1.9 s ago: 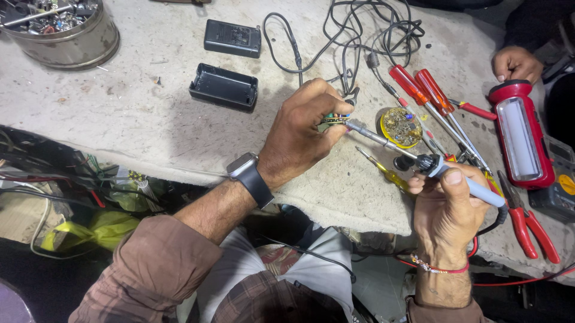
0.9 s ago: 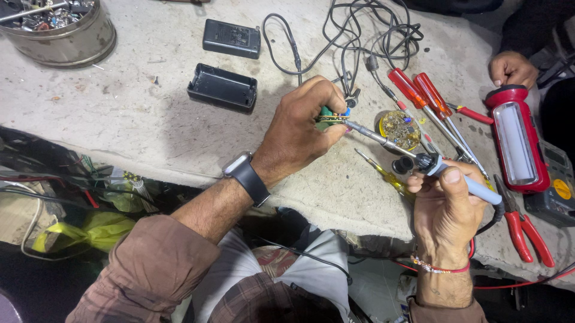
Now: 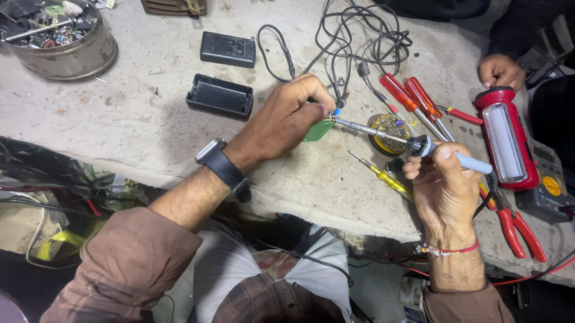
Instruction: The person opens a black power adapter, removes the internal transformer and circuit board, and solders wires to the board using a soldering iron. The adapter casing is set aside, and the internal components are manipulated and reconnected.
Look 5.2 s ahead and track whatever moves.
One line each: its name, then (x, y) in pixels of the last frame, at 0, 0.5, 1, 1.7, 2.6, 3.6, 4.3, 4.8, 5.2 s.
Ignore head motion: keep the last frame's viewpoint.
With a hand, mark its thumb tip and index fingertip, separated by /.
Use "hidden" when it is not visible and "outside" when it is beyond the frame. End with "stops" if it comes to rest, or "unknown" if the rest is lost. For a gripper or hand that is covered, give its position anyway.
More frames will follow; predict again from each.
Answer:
soldering iron with light blue handle: (419, 145) (422, 148) (427, 152) (404, 122) (407, 111) (395, 108) (401, 113) (421, 121) (482, 176)
adapter circuit board with transformer: (319, 126) (316, 128) (317, 127) (338, 134) (337, 138) (333, 140) (336, 143) (362, 150) (333, 143)
left hand: (320, 106)/(326, 113) (327, 109)/(335, 110) (326, 129)/(333, 111) (351, 139)/(350, 123) (346, 121)/(363, 114) (335, 119)/(336, 110) (340, 124)/(334, 120) (354, 143)/(354, 130) (343, 112)/(338, 115)
right hand: (446, 151)/(434, 152) (448, 153)/(435, 153) (460, 157)/(443, 159) (334, 170)/(399, 128) (331, 157)/(402, 122) (324, 160)/(391, 119) (328, 159)/(396, 126) (374, 167)/(422, 134) (512, 197)/(491, 186)

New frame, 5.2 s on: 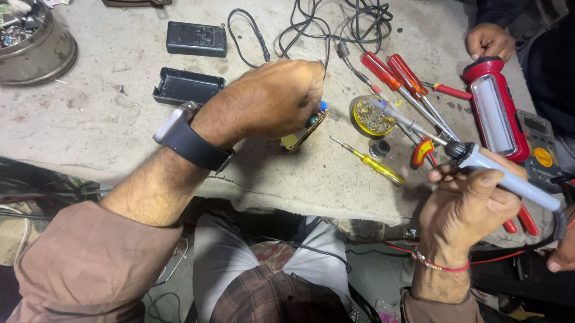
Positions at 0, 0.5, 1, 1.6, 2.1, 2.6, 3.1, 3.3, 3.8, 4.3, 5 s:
soldering iron with light blue handle: (462, 153) (425, 130) (422, 128) (425, 139) (420, 140) (418, 137) (420, 140) (423, 141) (437, 146) (443, 159) (463, 160)
adapter circuit board with transformer: (305, 130) (299, 130) (298, 130) (300, 131) (300, 130) (298, 126) (299, 129) (304, 129) (301, 130) (300, 134) (298, 143)
black adapter cable: (316, 27) (303, 26) (301, 26) (303, 27) (305, 26) (302, 23) (306, 18) (316, 15) (310, 17) (302, 20) (288, 25)
left hand: (311, 96)/(307, 100) (306, 101)/(303, 97) (308, 104)/(302, 99) (310, 105)/(304, 100) (303, 104)/(310, 97) (296, 94)/(309, 93) (299, 101)/(316, 99) (314, 97)/(325, 99) (311, 100)/(320, 102) (320, 99)/(330, 103) (323, 104)/(324, 107)
right hand: (492, 173)/(473, 163) (463, 126)/(435, 142) (457, 124)/(433, 138) (453, 135)/(440, 146) (448, 137)/(428, 146) (447, 137)/(429, 147) (448, 139)/(426, 146) (453, 143)/(433, 151) (475, 148)/(445, 167) (480, 163)/(448, 169) (498, 176)/(463, 160)

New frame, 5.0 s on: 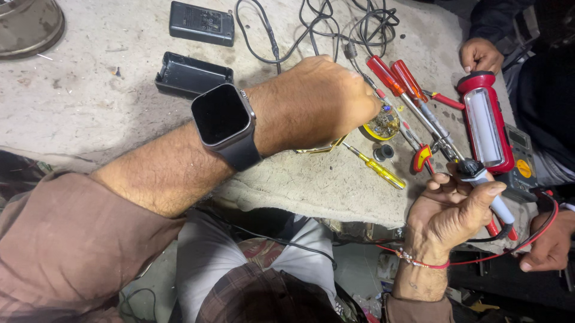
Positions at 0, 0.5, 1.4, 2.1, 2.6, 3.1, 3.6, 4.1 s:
soldering iron with light blue handle: (472, 171) (475, 168) (447, 142) (426, 125) (398, 102) (401, 100) (398, 97) (394, 98)
adapter circuit board with transformer: (320, 146) (315, 147) (330, 142) (365, 150) (345, 152) (338, 148) (335, 146) (336, 144)
black adapter cable: (323, 23) (316, 22) (357, 21) (364, 55) (329, 79) (310, 76) stops
left hand: (349, 109)/(350, 111) (350, 112)/(350, 110) (334, 111)/(347, 108) (341, 170)/(407, 113) (324, 169)/(370, 135) (315, 141)/(312, 126) (304, 154)/(290, 145) (318, 158)/(303, 151)
right hand: (507, 190)/(470, 171) (506, 188)/(480, 163) (427, 181)/(450, 152) (338, 165)/(427, 140) (347, 162)/(403, 114) (346, 154)/(403, 114) (344, 154)/(400, 110) (343, 154)/(397, 108)

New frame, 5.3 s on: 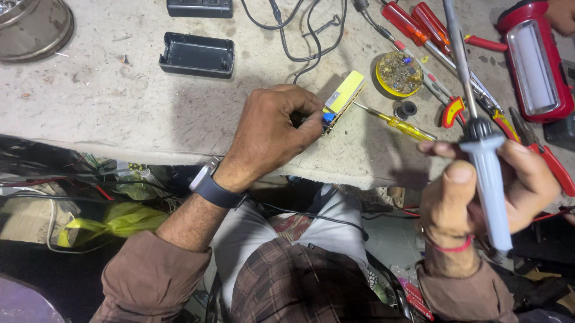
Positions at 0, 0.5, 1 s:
soldering iron with light blue handle: (480, 136) (480, 172) (457, 177)
right hand: (459, 171)/(504, 153) (457, 183)/(488, 181) (441, 193)/(474, 183)

